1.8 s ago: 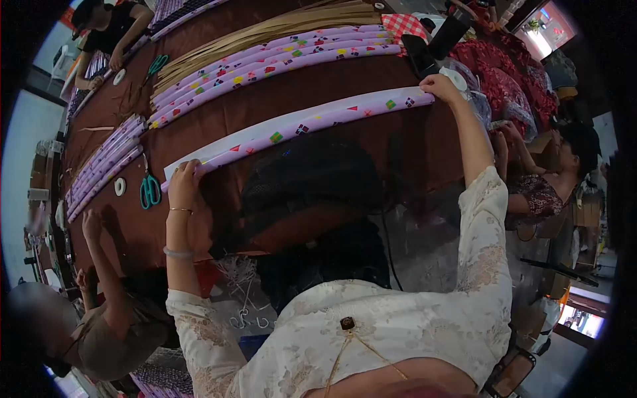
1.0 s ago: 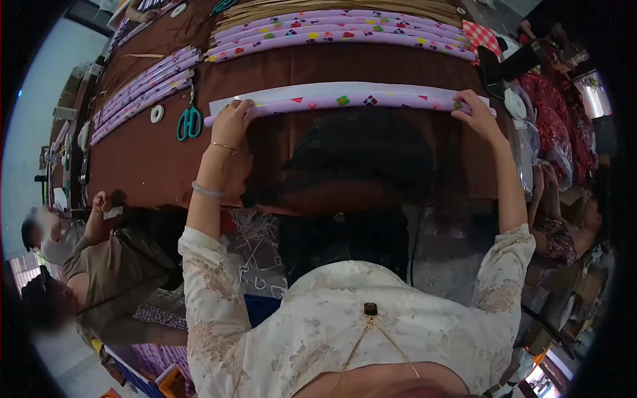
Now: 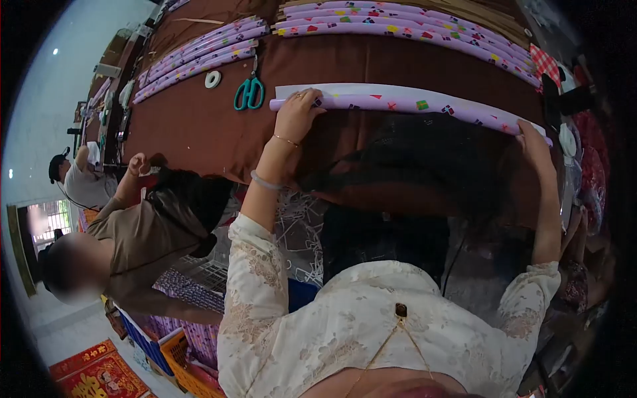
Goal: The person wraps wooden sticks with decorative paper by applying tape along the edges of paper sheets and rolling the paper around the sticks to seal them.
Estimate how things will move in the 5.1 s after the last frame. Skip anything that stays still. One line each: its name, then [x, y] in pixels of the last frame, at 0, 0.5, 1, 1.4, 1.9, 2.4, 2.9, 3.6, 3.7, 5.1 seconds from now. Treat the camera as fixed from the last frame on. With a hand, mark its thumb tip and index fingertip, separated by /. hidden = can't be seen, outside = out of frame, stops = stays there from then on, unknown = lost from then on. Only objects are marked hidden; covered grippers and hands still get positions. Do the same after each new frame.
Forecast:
purple patterned wrapping paper roll: [418, 103] [429, 103] [446, 108] [437, 104] [430, 104] [405, 103] [390, 101] [386, 103] [384, 103] [390, 128]
white tape roll: [567, 139] [567, 139] [567, 139] [567, 141] [572, 113] [408, 82] [408, 92] [392, 97] [389, 94] [369, 112]
left hand: [323, 110]/[318, 95] [322, 107]/[321, 92] [320, 106]/[321, 90] [317, 110]/[319, 89] [320, 108]/[321, 90] [321, 111]/[317, 94] [328, 105]/[323, 87] [347, 82]/[341, 82] [338, 82]/[332, 82] [292, 103]/[285, 105]
right hand: [520, 137]/[519, 121] [517, 141]/[520, 124] [521, 138]/[527, 126] [567, 146]/[573, 143] [584, 125]/[575, 111] [416, 65]/[403, 76] [416, 79]/[406, 91] [397, 89]/[387, 90] [392, 95]/[386, 92] [373, 118]/[372, 108]

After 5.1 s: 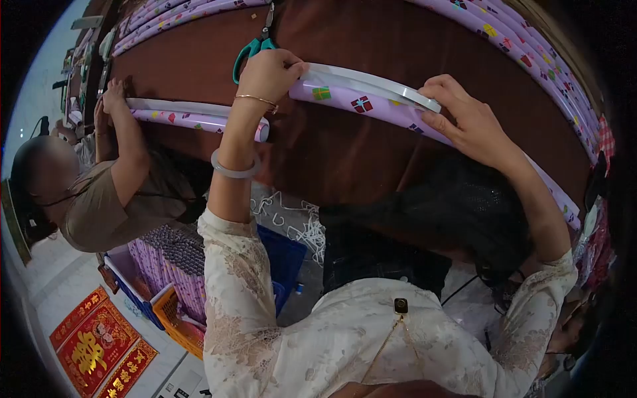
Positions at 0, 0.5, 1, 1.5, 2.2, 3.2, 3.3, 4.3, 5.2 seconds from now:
purple patterned wrapping paper roll: [440, 131] [440, 134] [439, 130] [446, 127] [464, 145] [468, 148] [468, 147] [470, 143] [477, 137]
white tape roll: [416, 100] [415, 102] [439, 104] [537, 160] [552, 188] [546, 185] [546, 184] [542, 179] [541, 162]
left hand: [305, 65]/[294, 66] [304, 65]/[294, 66] [304, 64]/[294, 65] [302, 66]/[292, 65] [299, 67]/[285, 69] [294, 66]/[281, 69] [295, 67]/[281, 68] [303, 69]/[290, 71] [302, 67]/[274, 50]
right hand: [424, 116]/[422, 98] [424, 118]/[420, 98] [431, 114]/[434, 97] [551, 150]/[538, 162] [547, 182]/[556, 193] [540, 175]/[552, 184] [540, 174]/[552, 184] [537, 172]/[550, 182] [536, 162]/[548, 165]

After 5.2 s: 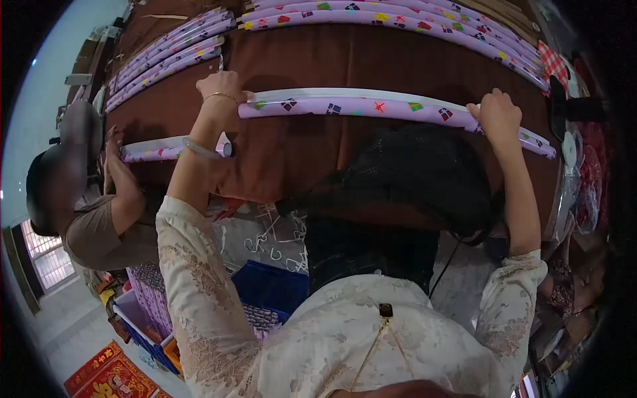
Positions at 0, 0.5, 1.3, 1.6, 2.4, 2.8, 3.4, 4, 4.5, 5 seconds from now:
purple patterned wrapping paper roll: [398, 106] [403, 109] [408, 108] [405, 108] [423, 117] [428, 121] [451, 133] stops
white tape roll: [479, 107] hidden hidden hidden [477, 114] [502, 123] [558, 155] [553, 154] stops
left hand: [250, 97]/[228, 89] [251, 99]/[235, 98] [323, 95]/[311, 71] [251, 101]/[233, 89] [446, 100]/[445, 91] [443, 107]/[452, 96] [444, 108]/[483, 105] [460, 108]/[489, 120] [467, 114]/[490, 123] [457, 117]/[488, 126]
right hand: [473, 109]/[488, 106] [473, 113]/[489, 109] [475, 111]/[490, 108] [473, 112]/[489, 107] [474, 114]/[488, 113] [495, 131]/[512, 129] [552, 151]/[553, 155] [547, 149]/[557, 153] stops

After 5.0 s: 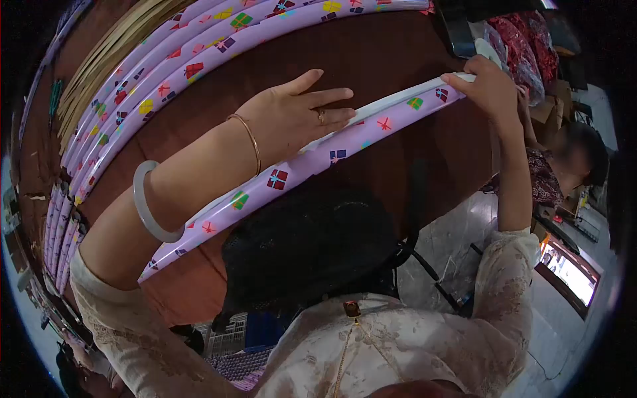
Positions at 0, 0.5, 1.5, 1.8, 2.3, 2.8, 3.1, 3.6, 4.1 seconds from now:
purple patterned wrapping paper roll: [309, 161] [327, 160] [320, 160] [319, 159] [318, 148] [321, 151] [330, 148] [342, 144] [352, 137]
white tape roll: [462, 79] [462, 80] [456, 76] [456, 75] [443, 75] [447, 77] [482, 76] stops
left hand: [301, 139]/[349, 118] [312, 139]/[345, 121] [307, 138]/[337, 120] [306, 144]/[337, 125] [361, 104]/[384, 100] [396, 98]/[407, 95] [398, 98]/[412, 95] [402, 99]/[419, 92] [394, 94]/[430, 87]
right hand: [447, 78]/[470, 74] [450, 80]/[472, 78] [440, 78]/[466, 71] [443, 79]/[465, 72] [434, 79]/[449, 69] [434, 78]/[455, 71] [475, 71]/[480, 81] [476, 75]/[487, 76] [473, 74]/[486, 75]

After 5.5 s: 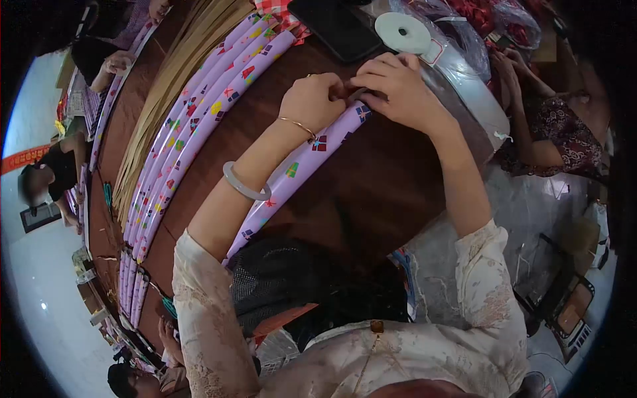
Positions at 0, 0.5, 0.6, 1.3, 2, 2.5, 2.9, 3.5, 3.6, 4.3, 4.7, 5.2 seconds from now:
purple patterned wrapping paper roll: [274, 194] [279, 190] [278, 191] [282, 189] [258, 195] [247, 200] [243, 189] [243, 189] [243, 189] [237, 193] [240, 179] [247, 183]
white tape roll: [403, 62] [414, 79] [413, 78] [407, 84] [402, 89] [372, 80] [369, 55] [404, 73] [401, 79] [417, 106] [429, 129] [429, 129]
left hand: [341, 101]/[338, 96] [344, 97]/[341, 96] [344, 98]/[341, 97] [345, 95]/[341, 88] [344, 96]/[344, 90] [323, 107]/[322, 81] [187, 291]/[176, 281] [212, 327]/[205, 325] [211, 326]/[204, 324] [192, 310]/[178, 310] [196, 293]/[184, 293] [167, 301]/[157, 299]
right hand: [367, 94]/[359, 85] [365, 97]/[362, 91] [365, 96]/[363, 90] [361, 91]/[357, 85] [368, 91]/[360, 89] [364, 77]/[341, 40] [371, 63]/[341, 37] [403, 56]/[404, 43] [405, 84]/[413, 63] [362, 139]/[353, 109] [320, 159]/[294, 149] [341, 149]/[314, 133]

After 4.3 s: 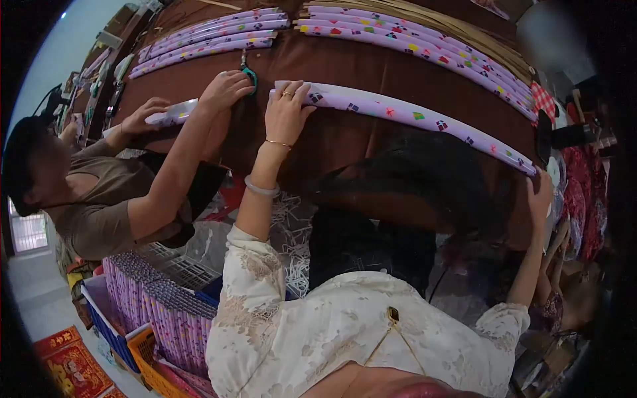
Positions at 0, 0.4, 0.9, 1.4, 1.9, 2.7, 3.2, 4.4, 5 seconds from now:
purple patterned wrapping paper roll: [410, 112] [415, 110] [419, 118] [417, 115] [435, 117] [442, 121] [445, 125] [420, 117] [411, 117]
white tape backing strip: hidden hidden hidden hidden hidden hidden [317, 81] [490, 151] [507, 170]
left hand: [311, 107]/[308, 87] [332, 105]/[331, 90] [313, 70]/[307, 56] [305, 80]/[301, 72] [300, 82]/[299, 71] [295, 83]/[295, 70] [301, 83]/[299, 69] [374, 117]/[381, 103] [372, 118]/[379, 103]
right hand: [531, 180]/[540, 169] [512, 165]/[516, 150] [518, 173]/[522, 157] [457, 100]/[456, 92] [309, 82]/[309, 79] [306, 81]/[311, 78] [324, 76]/[330, 74] [532, 186]/[528, 187] [460, 131]/[464, 125]

